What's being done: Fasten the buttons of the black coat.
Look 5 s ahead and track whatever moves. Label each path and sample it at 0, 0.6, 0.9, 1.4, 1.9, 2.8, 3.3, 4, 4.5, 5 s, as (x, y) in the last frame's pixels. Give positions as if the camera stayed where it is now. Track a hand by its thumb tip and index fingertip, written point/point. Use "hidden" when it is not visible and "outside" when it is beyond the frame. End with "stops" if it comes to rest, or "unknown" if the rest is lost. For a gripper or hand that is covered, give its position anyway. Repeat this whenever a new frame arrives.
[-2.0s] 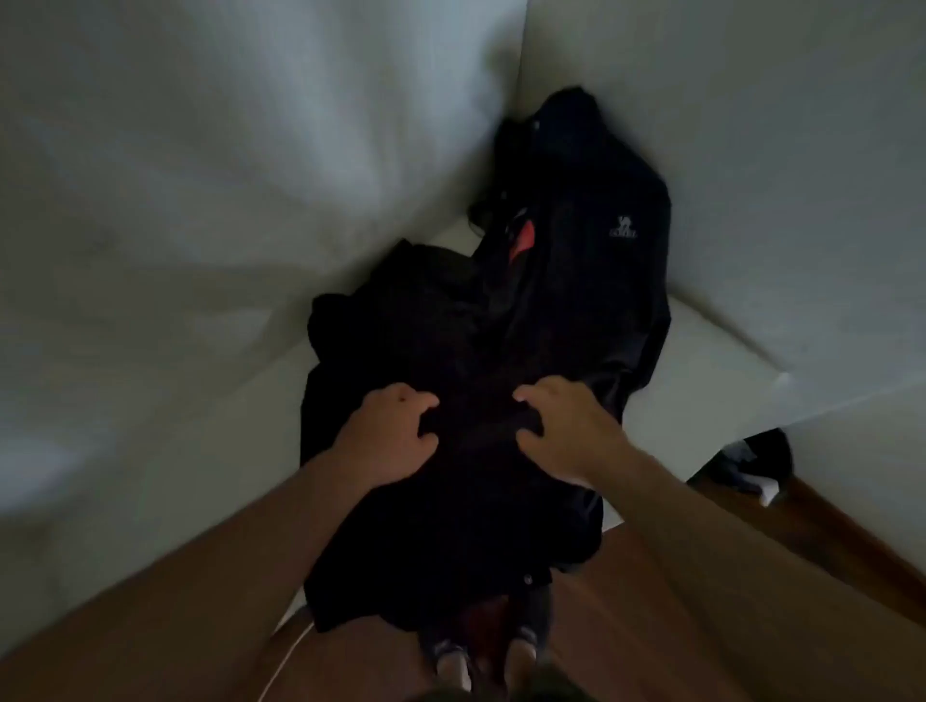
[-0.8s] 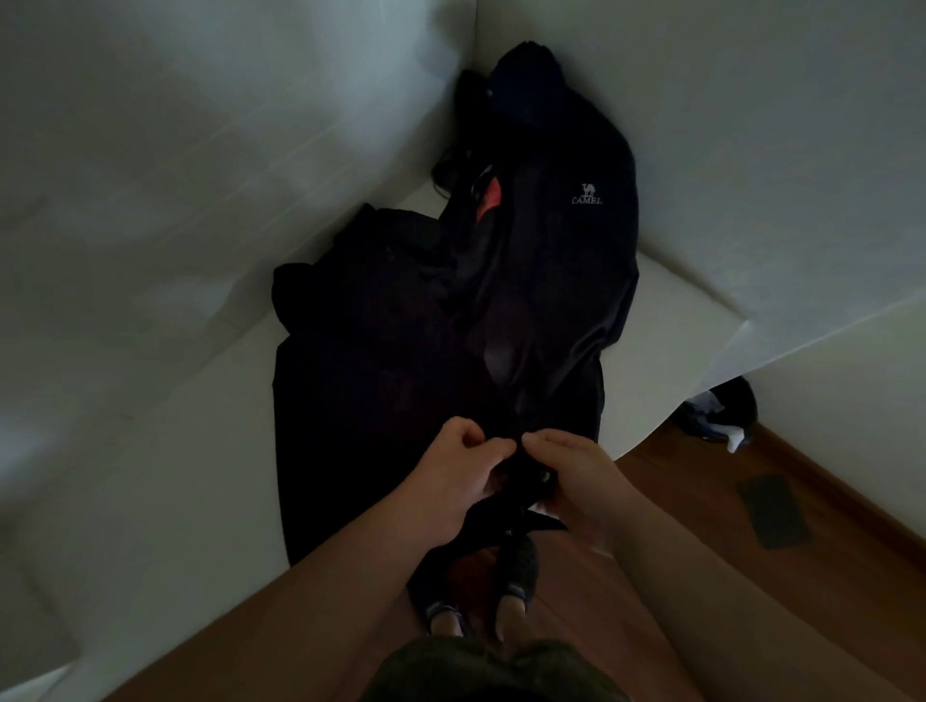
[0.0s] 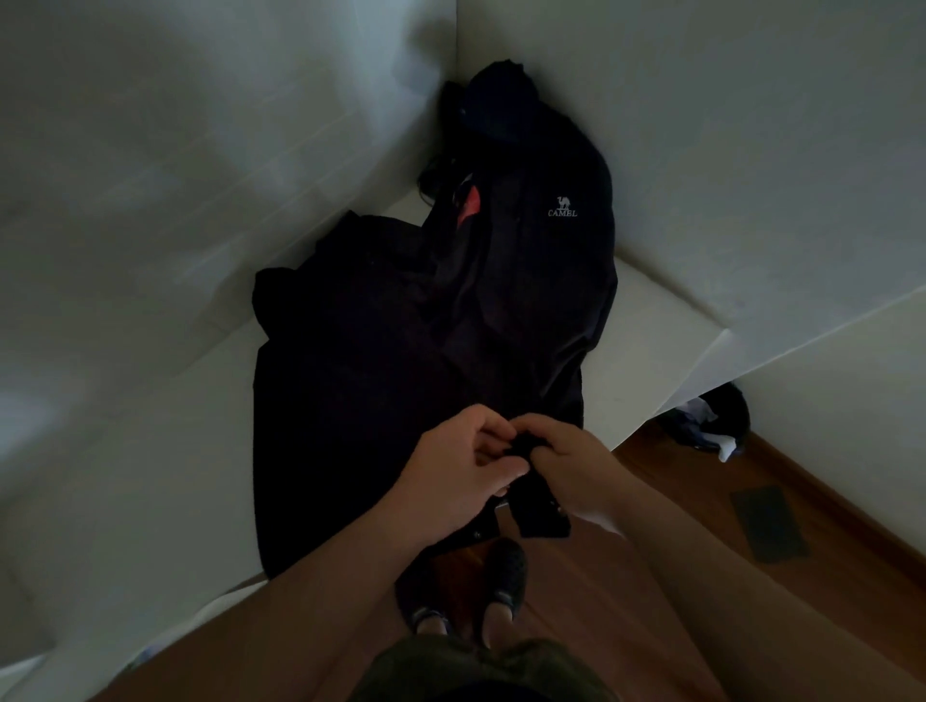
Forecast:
left hand: (526, 458)/(516, 436) (506, 441)/(491, 432) (481, 442)/(481, 448) (497, 479)/(491, 458) (502, 473)/(499, 473) (484, 478)/(504, 484) (515, 467)/(502, 435) (462, 510)/(460, 518) (478, 442)/(487, 433) (475, 498)/(423, 534)
right hand: (529, 453)/(492, 443) (502, 426)/(508, 426) (488, 435)/(492, 432) (505, 460)/(505, 448) (513, 449)/(508, 448) (517, 449)/(516, 449) (510, 456)/(500, 450) (532, 472)/(548, 479) (507, 474)/(509, 481) (476, 513)/(484, 508)

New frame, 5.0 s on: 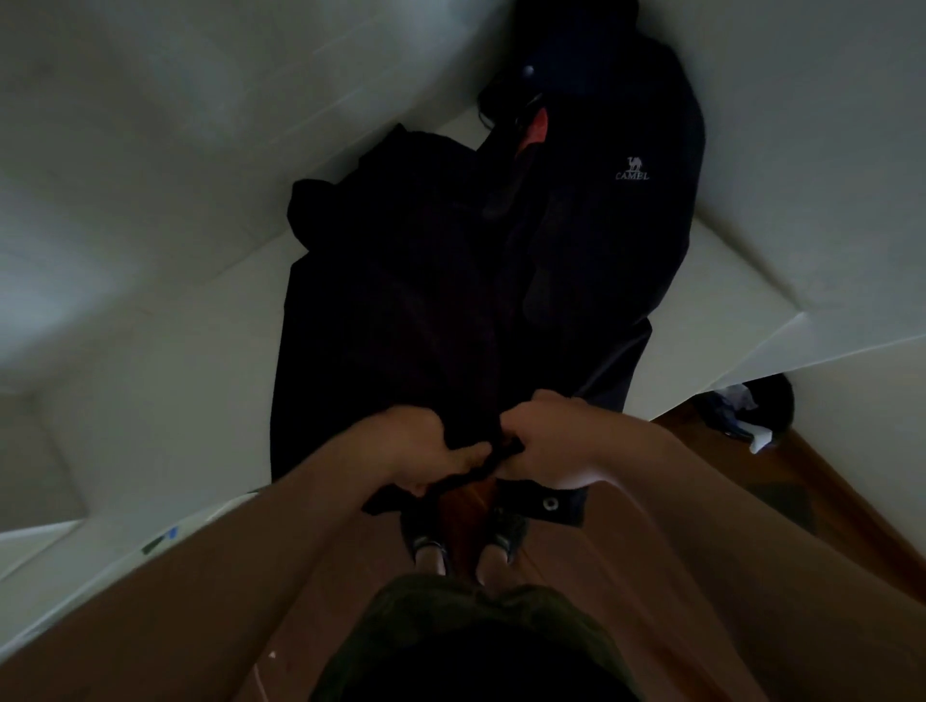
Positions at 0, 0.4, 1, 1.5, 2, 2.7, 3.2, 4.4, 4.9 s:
left hand: (494, 450)/(435, 477) (493, 394)/(505, 414) (520, 415)/(534, 417) (520, 428)/(510, 420) (528, 418)/(502, 396) (521, 404)/(499, 371) (514, 430)/(512, 376) (531, 410)/(492, 345) (537, 402)/(512, 354)
right hand: (493, 465)/(501, 461) (488, 434)/(504, 437) (521, 438)/(527, 447) (532, 444)/(535, 450) (537, 438)/(542, 439) (521, 430)/(522, 429) (527, 434)/(534, 442) (531, 426)/(537, 396) (551, 413)/(540, 407)

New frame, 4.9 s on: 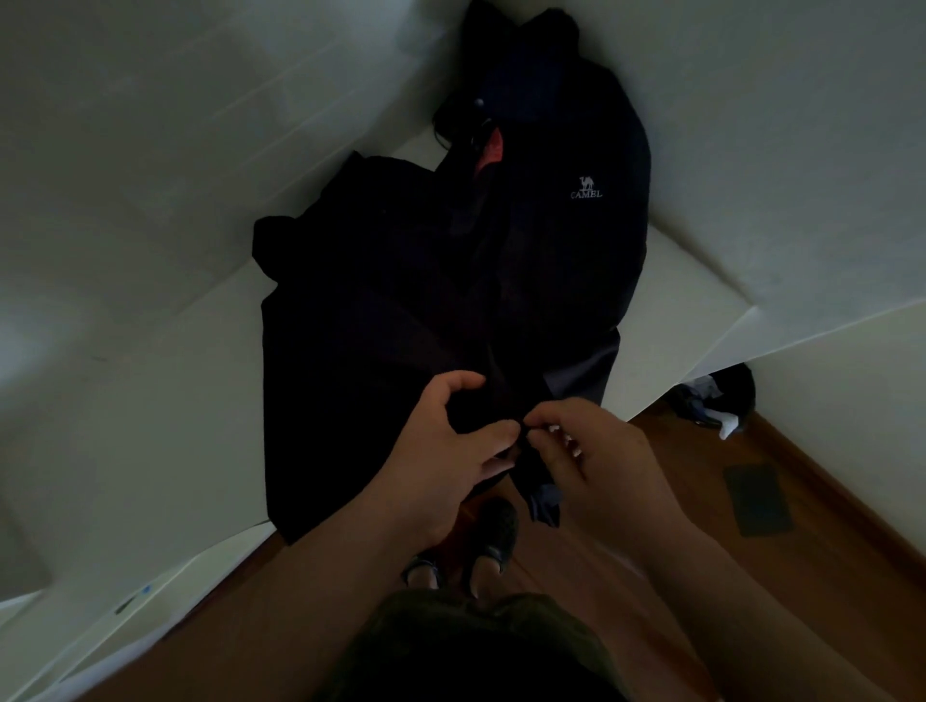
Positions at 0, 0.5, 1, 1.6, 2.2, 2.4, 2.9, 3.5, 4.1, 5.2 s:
black hooded coat: (453, 307) (451, 311) (450, 319) (448, 330) (444, 322) (443, 320) (443, 325) (439, 326) stops
left hand: (517, 421)/(489, 376) (498, 421)/(470, 391) (479, 461)/(460, 426) (478, 459)/(465, 412) (470, 443)/(451, 408) (473, 446)/(447, 407) (469, 488)/(445, 440) (458, 509)/(439, 475) (465, 426)/(445, 398) (473, 440)/(469, 410)
right hand: (532, 431)/(520, 426) (518, 451)/(512, 441) (488, 450)/(483, 454) (492, 467)/(496, 474) (484, 471)/(479, 420) (481, 459)/(473, 443) (485, 468)/(487, 472) (491, 424)/(495, 432) (478, 396)/(483, 409) (499, 448)/(488, 436)

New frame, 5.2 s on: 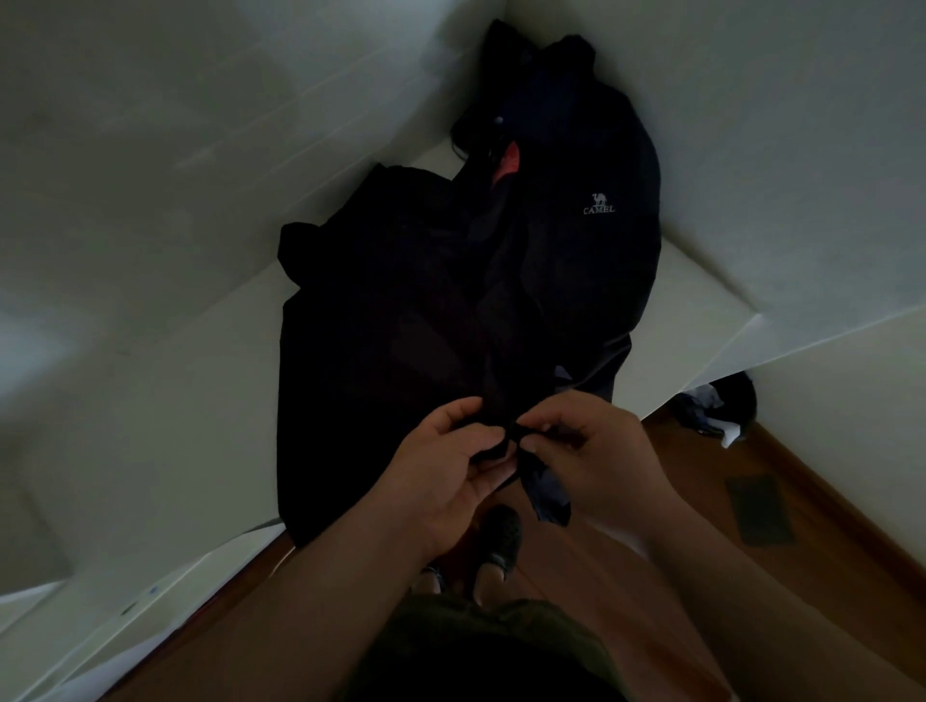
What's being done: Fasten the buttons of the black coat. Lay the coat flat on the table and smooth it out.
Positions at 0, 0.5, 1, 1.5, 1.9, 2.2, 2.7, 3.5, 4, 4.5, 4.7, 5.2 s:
black hooded coat: (466, 316) (467, 320) (470, 317) (473, 309) (478, 313) (479, 311) (476, 316) (472, 329) (467, 349) hidden hidden hidden
left hand: (501, 430)/(495, 402) (499, 442)/(499, 418) (497, 457)/(495, 409) (502, 398)/(484, 345) (523, 397)/(501, 361) (523, 393)/(487, 368) (539, 420)/(499, 374) (502, 471)/(459, 430) (519, 555)/(483, 503) unknown
right hand: (526, 437)/(518, 424) (539, 438)/(524, 433) (535, 423)/(538, 397) (527, 406)/(482, 429) (540, 410)/(531, 383) (544, 406)/(541, 380) (547, 409)/(547, 395) (484, 465)/(493, 465) (492, 329)/(505, 327) unknown

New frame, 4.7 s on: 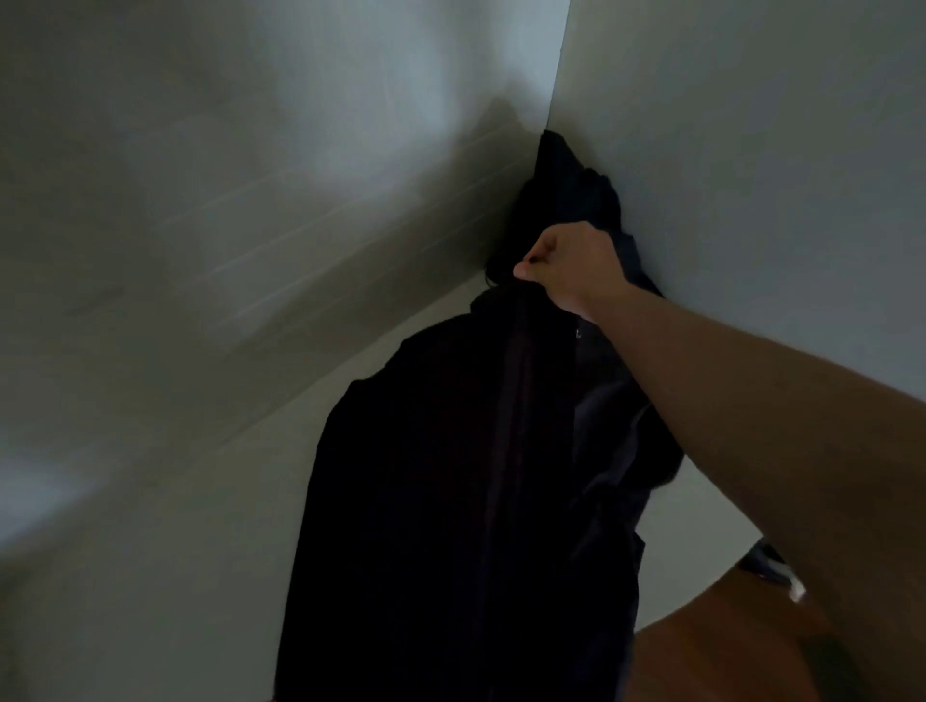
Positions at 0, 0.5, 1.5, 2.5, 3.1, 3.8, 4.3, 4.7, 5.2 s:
black hooded coat: hidden hidden hidden (492, 477) (494, 478) (484, 489) (495, 480) (506, 498) (522, 501)

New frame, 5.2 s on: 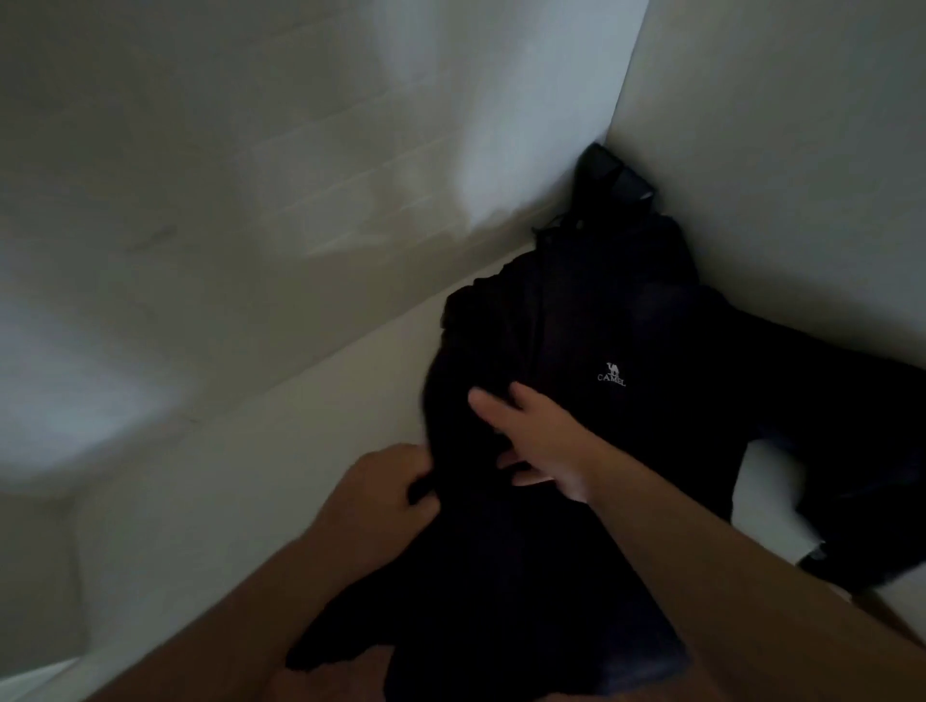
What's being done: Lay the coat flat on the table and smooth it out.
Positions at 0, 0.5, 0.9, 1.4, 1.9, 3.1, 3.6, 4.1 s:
black hooded coat: (557, 485) (587, 477) (536, 487) (551, 486) (608, 502) (569, 496) (608, 455) (569, 477)
left hand: (432, 485)/(440, 484) (498, 500)/(478, 487) (275, 470)/(250, 453) (487, 431)/(498, 420) (575, 364)/(557, 353) (529, 464)/(529, 457) unknown
right hand: (465, 400)/(481, 400) (608, 369)/(545, 404) (547, 342)/(521, 353) (628, 381)/(559, 407) (630, 433)/(581, 461) (534, 374)/(564, 405) (450, 381)/(489, 407) (564, 384)/(558, 411)

